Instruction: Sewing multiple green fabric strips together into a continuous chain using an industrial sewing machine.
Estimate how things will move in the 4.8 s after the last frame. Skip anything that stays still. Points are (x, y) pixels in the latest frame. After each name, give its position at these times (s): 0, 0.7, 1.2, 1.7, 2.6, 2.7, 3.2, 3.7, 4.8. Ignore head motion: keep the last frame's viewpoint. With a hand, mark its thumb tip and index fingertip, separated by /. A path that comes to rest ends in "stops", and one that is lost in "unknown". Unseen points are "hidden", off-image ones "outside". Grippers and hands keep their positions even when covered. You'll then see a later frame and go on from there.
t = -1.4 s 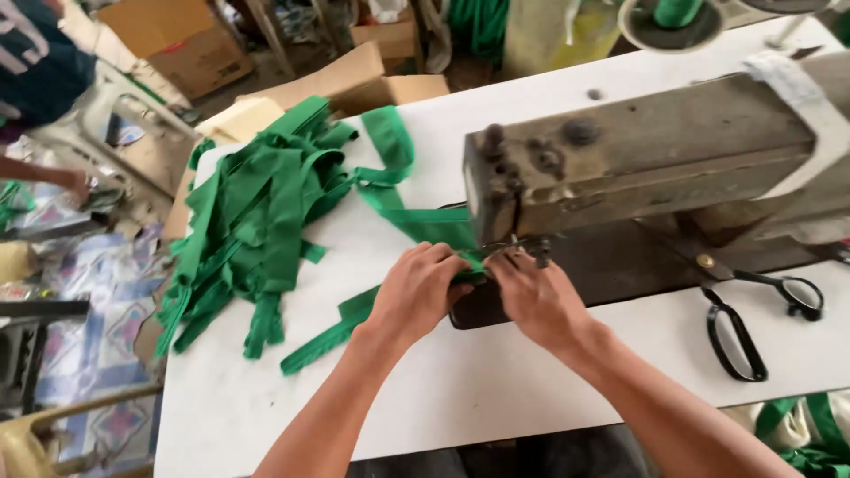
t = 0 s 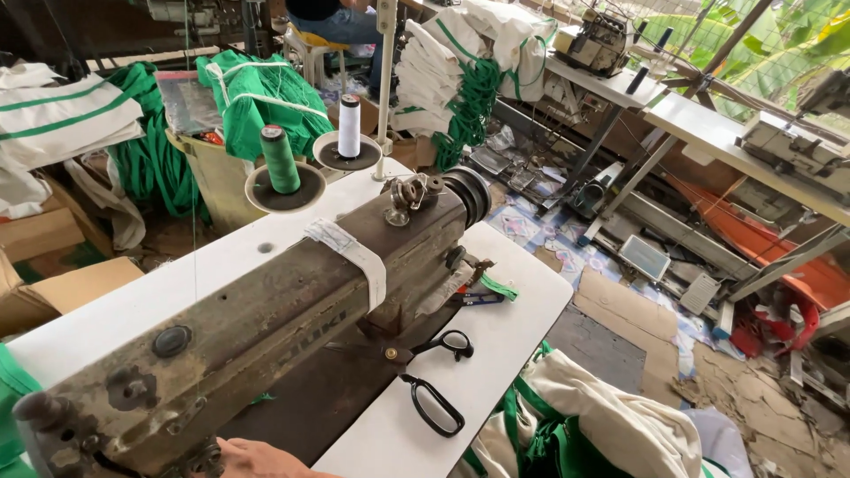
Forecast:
right hand: (245, 470)/(218, 432) outside outside outside outside outside outside/(310, 459) outside/(313, 458) outside

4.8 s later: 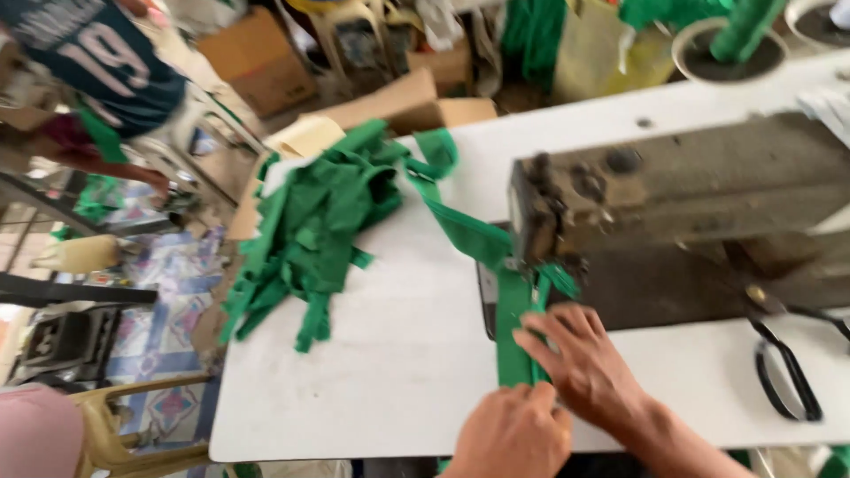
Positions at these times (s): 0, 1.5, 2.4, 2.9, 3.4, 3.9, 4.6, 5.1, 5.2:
green fabric strip with zipper: (517, 348) (525, 344) (539, 366) (531, 364) (530, 368) (532, 369) (528, 361) (529, 351) (534, 352)
left hand: (556, 422)/(548, 427) (567, 432)/(540, 442) (513, 326)/(525, 292) (504, 326)/(521, 288) (507, 328)/(524, 290) (505, 320)/(522, 283) (499, 333)/(527, 322) (493, 340)/(525, 338) (499, 335)/(523, 337)
right hand: (542, 349)/(523, 336) (558, 321)/(533, 308) (560, 328)/(535, 314) (548, 334)/(532, 321) (554, 332)/(536, 322) (556, 333)/(531, 311) (558, 340)/(539, 333) (560, 376)/(542, 367) (579, 381)/(546, 364)

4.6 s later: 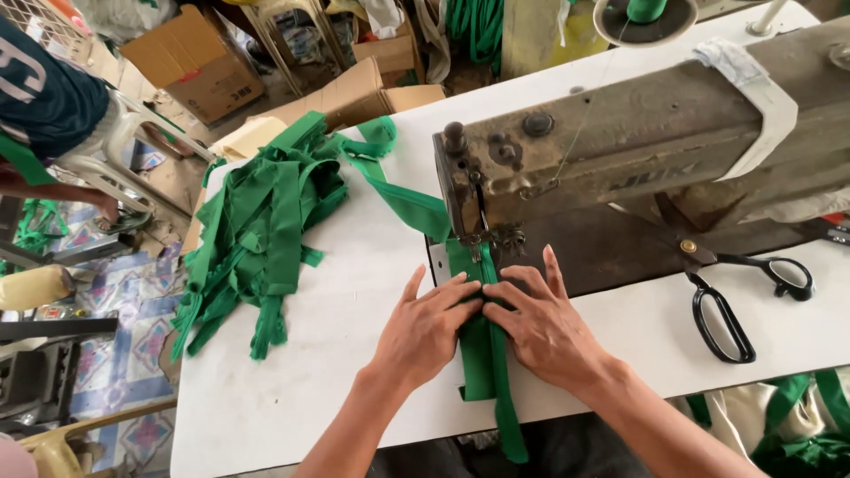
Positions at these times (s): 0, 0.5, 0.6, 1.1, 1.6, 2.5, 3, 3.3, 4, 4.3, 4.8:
green fabric strip with zipper: (481, 339) (481, 329) (485, 329) (484, 320) (487, 310) (475, 301) (470, 301) (474, 306) (472, 304) (470, 305) (471, 315)
left hand: (450, 315)/(478, 301) (446, 323)/(478, 317) (450, 317)/(476, 316) (462, 323)/(485, 300) (497, 343)/(502, 330) (497, 394)/(522, 330) (514, 363)/(505, 350) (513, 364)/(512, 345) (516, 362)/(506, 355) (513, 382)/(501, 375) (511, 378)/(498, 386)
right hand: (506, 314)/(488, 309) (511, 349)/(493, 343) (529, 351)/(495, 339) (510, 358)/(497, 349) (519, 360)/(506, 340) (543, 327)/(524, 337) (530, 343)/(510, 329) (527, 348)/(516, 333) (514, 368)/(499, 338) (494, 317)/(474, 293) (491, 312)/(478, 298)

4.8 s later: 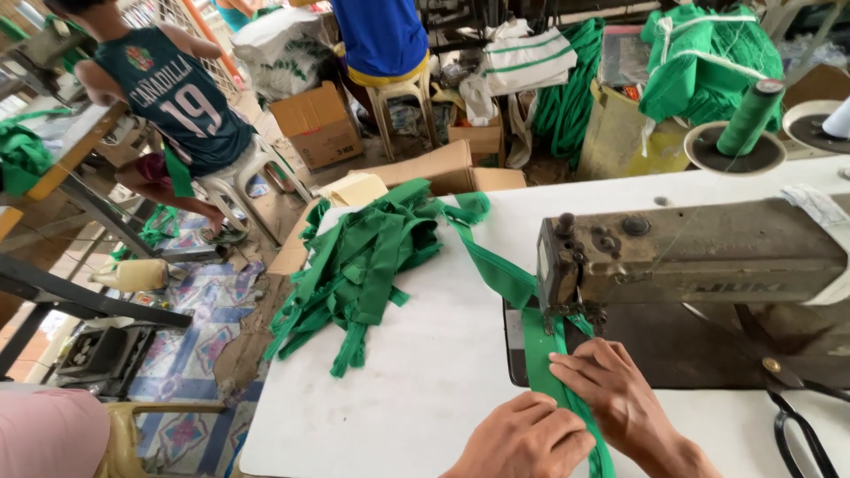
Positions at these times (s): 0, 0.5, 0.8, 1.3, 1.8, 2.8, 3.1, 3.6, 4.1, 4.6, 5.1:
green fabric strip with zipper: (551, 378) (554, 389) (555, 399) (555, 397) (555, 377) (542, 334) (544, 337) (543, 334) (546, 321) (535, 310) (535, 308)
left hand: (593, 441)/(578, 447) (581, 454)/(572, 462) (578, 461)/(574, 468) (537, 387)/(551, 360) (539, 380)/(555, 358) (553, 396)/(559, 378) (553, 395)/(554, 382) (545, 394)/(563, 368) (542, 352)/(555, 340) (549, 379)/(556, 356) (533, 388)/(547, 354)
right hand: (565, 384)/(554, 367) (582, 438)/(564, 419) (591, 393)/(553, 381) outside/(561, 470) (560, 452)/(559, 445) (566, 379)/(564, 398) (563, 390)/(557, 379) (562, 387)/(559, 408) (558, 394)/(549, 363) (559, 395)/(549, 362) (572, 390)/(554, 364)

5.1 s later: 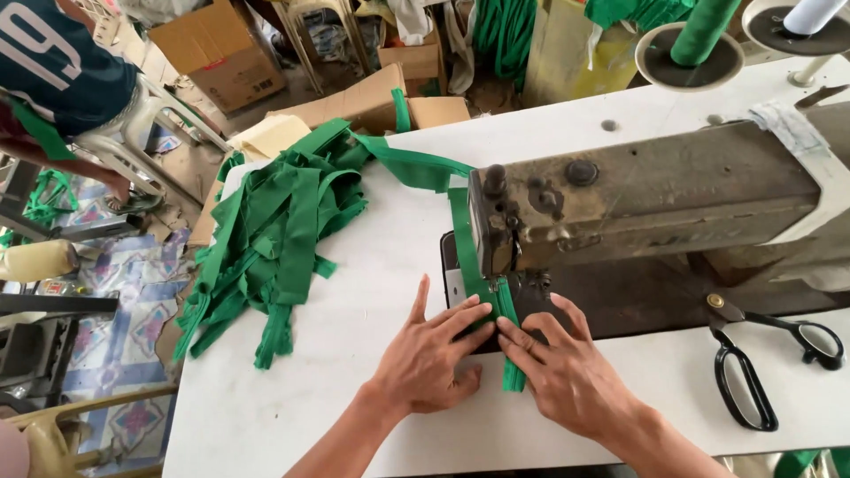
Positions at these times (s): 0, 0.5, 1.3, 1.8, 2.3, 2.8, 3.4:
green fabric strip with zipper: (478, 276) (467, 244) (465, 217) (424, 259) (398, 243) (399, 235) (401, 231)
left hand: (480, 367)/(494, 326) (473, 329)/(489, 295) (476, 288)/(477, 287) (522, 358)/(482, 289) (508, 367)/(491, 297) (506, 368)/(488, 297) (498, 361)/(494, 299)
right hand: (521, 362)/(502, 335) (514, 341)/(497, 318) (509, 354)/(498, 327) (553, 302)/(542, 288) (777, 332)/outside (767, 340)/outside (760, 343)/(841, 282)

